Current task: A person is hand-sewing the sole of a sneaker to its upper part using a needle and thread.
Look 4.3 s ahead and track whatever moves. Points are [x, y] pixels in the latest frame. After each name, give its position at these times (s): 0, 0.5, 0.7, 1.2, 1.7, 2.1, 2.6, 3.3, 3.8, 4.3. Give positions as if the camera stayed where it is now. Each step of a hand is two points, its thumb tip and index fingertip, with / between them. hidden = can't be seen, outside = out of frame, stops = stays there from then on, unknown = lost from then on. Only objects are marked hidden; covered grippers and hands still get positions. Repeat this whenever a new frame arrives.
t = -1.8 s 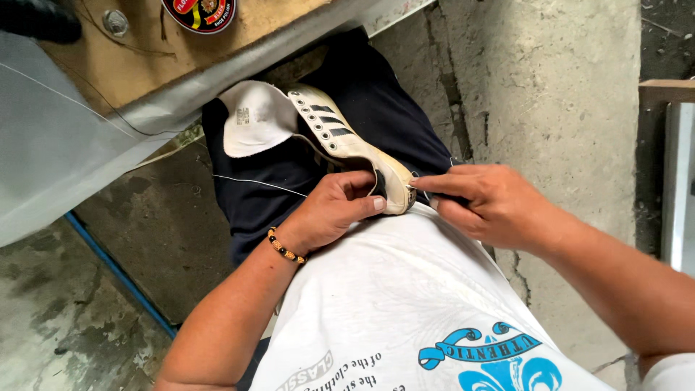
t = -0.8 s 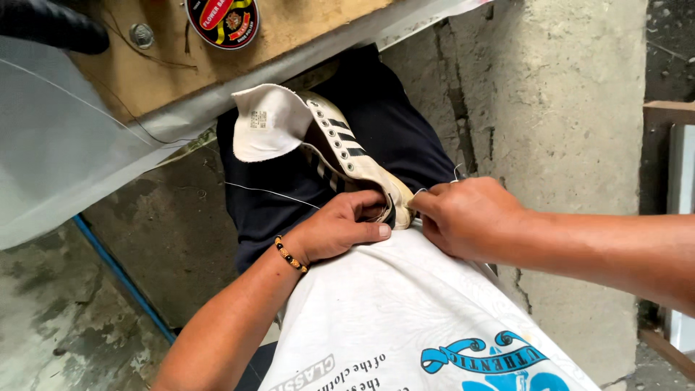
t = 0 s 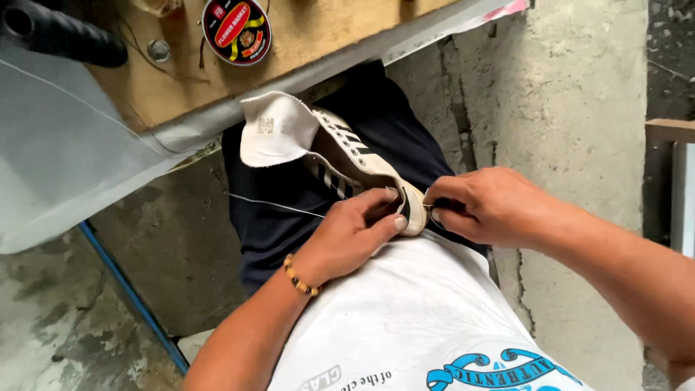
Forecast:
dark-handled stitching awl: [440, 203] [443, 192] [444, 193] [445, 191] [440, 190] [452, 188] [471, 187] [442, 184] [451, 181] [459, 186]
white sewing thread: [280, 205] [325, 184] [354, 182] [277, 198] [295, 193] [293, 194] [295, 196] [272, 192] [299, 192] [299, 191]
left hand: [405, 216]/[400, 199] [287, 172]/[266, 169] [325, 198]/[320, 171] [383, 219]/[378, 217] [402, 193]/[410, 185] [395, 196]/[405, 192] [403, 187]/[408, 181] [358, 195]/[359, 180] [397, 209]/[391, 188] [396, 209]/[390, 192]
right hand: [438, 209]/[433, 204] [432, 198]/[433, 188] [434, 197]/[435, 189] [437, 198]/[441, 191] [432, 197]/[446, 193] [429, 195]/[457, 187] [475, 166]/[458, 169] [415, 194]/[432, 180] [444, 183]/[440, 172] [454, 188]/[446, 178]

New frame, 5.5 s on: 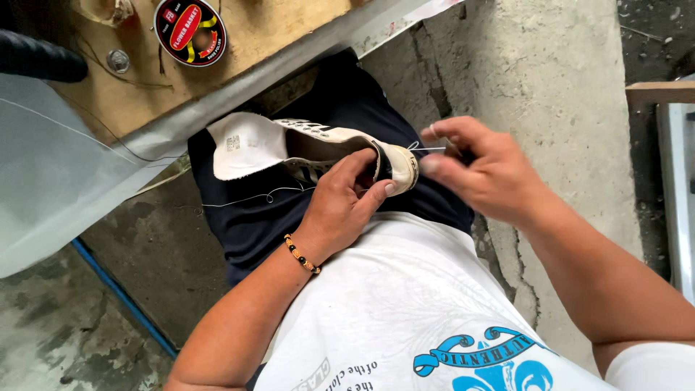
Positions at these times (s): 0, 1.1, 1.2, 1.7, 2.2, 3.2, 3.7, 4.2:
dark-handled stitching awl: [451, 152] [425, 158] [423, 158] [490, 120] [432, 178] [438, 180] [439, 180] [421, 181]
white sewing thread: [271, 195] [306, 155] [300, 154] [431, 125] [269, 190] [273, 187] [274, 186] [268, 190]
left hand: [391, 181]/[378, 158] [342, 181]/[318, 185] [331, 182]/[307, 189] [400, 179]/[387, 161] [398, 175]/[394, 165] [395, 183]/[390, 168] [401, 185]/[392, 174] [393, 184]/[385, 178]
right hand: [428, 166]/[429, 132] [396, 168]/[425, 165] [393, 167]/[421, 165] [477, 122]/[480, 110] [420, 193]/[413, 167] [430, 182]/[414, 164] [429, 181]/[410, 167] [421, 180]/[415, 176]

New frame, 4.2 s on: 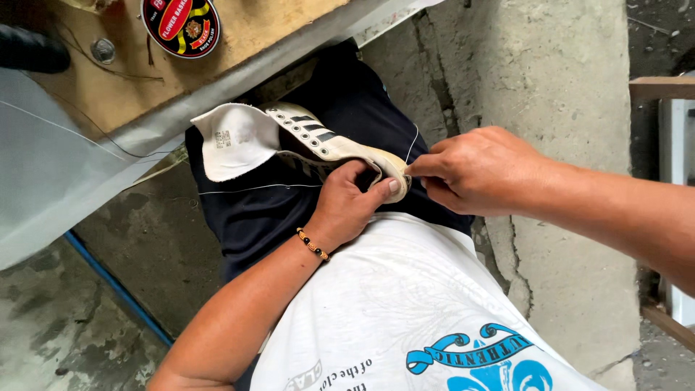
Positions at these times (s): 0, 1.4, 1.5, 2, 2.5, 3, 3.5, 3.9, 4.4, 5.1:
white sneaker with black stripes: [313, 147] [306, 141] [305, 141] [318, 149] [326, 154] [320, 151] [319, 148] [317, 145] stops
dark-handled stitching awl: [424, 180] [411, 168] [410, 167] [437, 148] [435, 152] [426, 152] [424, 159] [420, 158] [429, 154] [492, 134]
white sewing thread: [266, 187] [262, 186] [262, 187] [268, 185] [347, 180] [329, 185] [264, 187] [275, 179] [284, 181] [447, 131]
left hand: [395, 182]/[386, 176] [387, 179]/[381, 169] [394, 173]/[387, 165] [395, 173]/[385, 165] [338, 198]/[316, 185] [309, 195]/[313, 188] [342, 209]/[345, 210] [374, 167]/[387, 154] [375, 167]/[388, 159] [382, 167]/[385, 147]
right hand: [423, 180]/[418, 175] [405, 187]/[402, 170] [415, 177]/[408, 165] [436, 157]/[423, 154] [430, 159]/[441, 157] [413, 162]/[422, 156] [415, 166]/[435, 160] [423, 164]/[420, 157] [416, 163]/[436, 153] [496, 111]/[483, 133]

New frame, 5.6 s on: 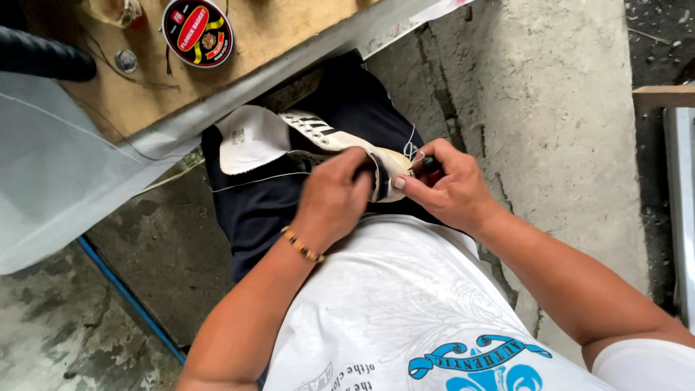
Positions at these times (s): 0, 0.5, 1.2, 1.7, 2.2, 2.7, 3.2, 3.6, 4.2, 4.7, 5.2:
dark-handled stitching awl: [428, 165] [431, 165] [438, 163] [449, 163] [513, 139] [431, 161] [453, 161] [432, 161] [429, 166] [502, 135] [449, 182]
white sewing thread: [271, 178] [253, 170] [418, 160] [419, 156] [448, 141] [412, 151] [421, 151] [421, 151] [367, 161] [440, 116] [422, 165]
left hand: [364, 176]/[368, 170] [364, 197]/[350, 178] [398, 195]/[379, 165] [397, 197]/[378, 167] [400, 194]/[376, 165] [373, 171]/[373, 169] [375, 158]/[375, 160] [379, 160]/[374, 157] [346, 160]/[326, 178] [400, 181]/[388, 183] [410, 181]/[402, 178]
right hand: [399, 179]/[418, 168] [407, 174]/[421, 164] [427, 170]/[419, 159] [443, 163]/[438, 155] [525, 142]/[499, 136] [420, 162]/[407, 144] [446, 160]/[438, 148] [395, 173]/[424, 145] [397, 170]/[428, 171] [469, 135]/[477, 115] [443, 182]/[427, 163]

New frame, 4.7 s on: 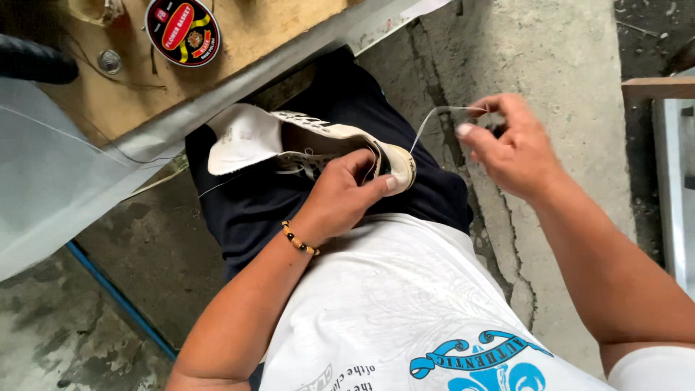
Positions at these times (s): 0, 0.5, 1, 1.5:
dark-handled stitching awl: [494, 129] [442, 178] [442, 157] [454, 149]
white sewing thread: [432, 112] [414, 161] [410, 134] [419, 128]
left hand: [393, 177]/[380, 180] [403, 178]/[395, 175] [400, 179]/[391, 173] [409, 169]/[396, 168]
right hand: [461, 130]/[468, 110] [436, 178]/[419, 159] [434, 164]/[436, 143] [442, 156]/[434, 140]

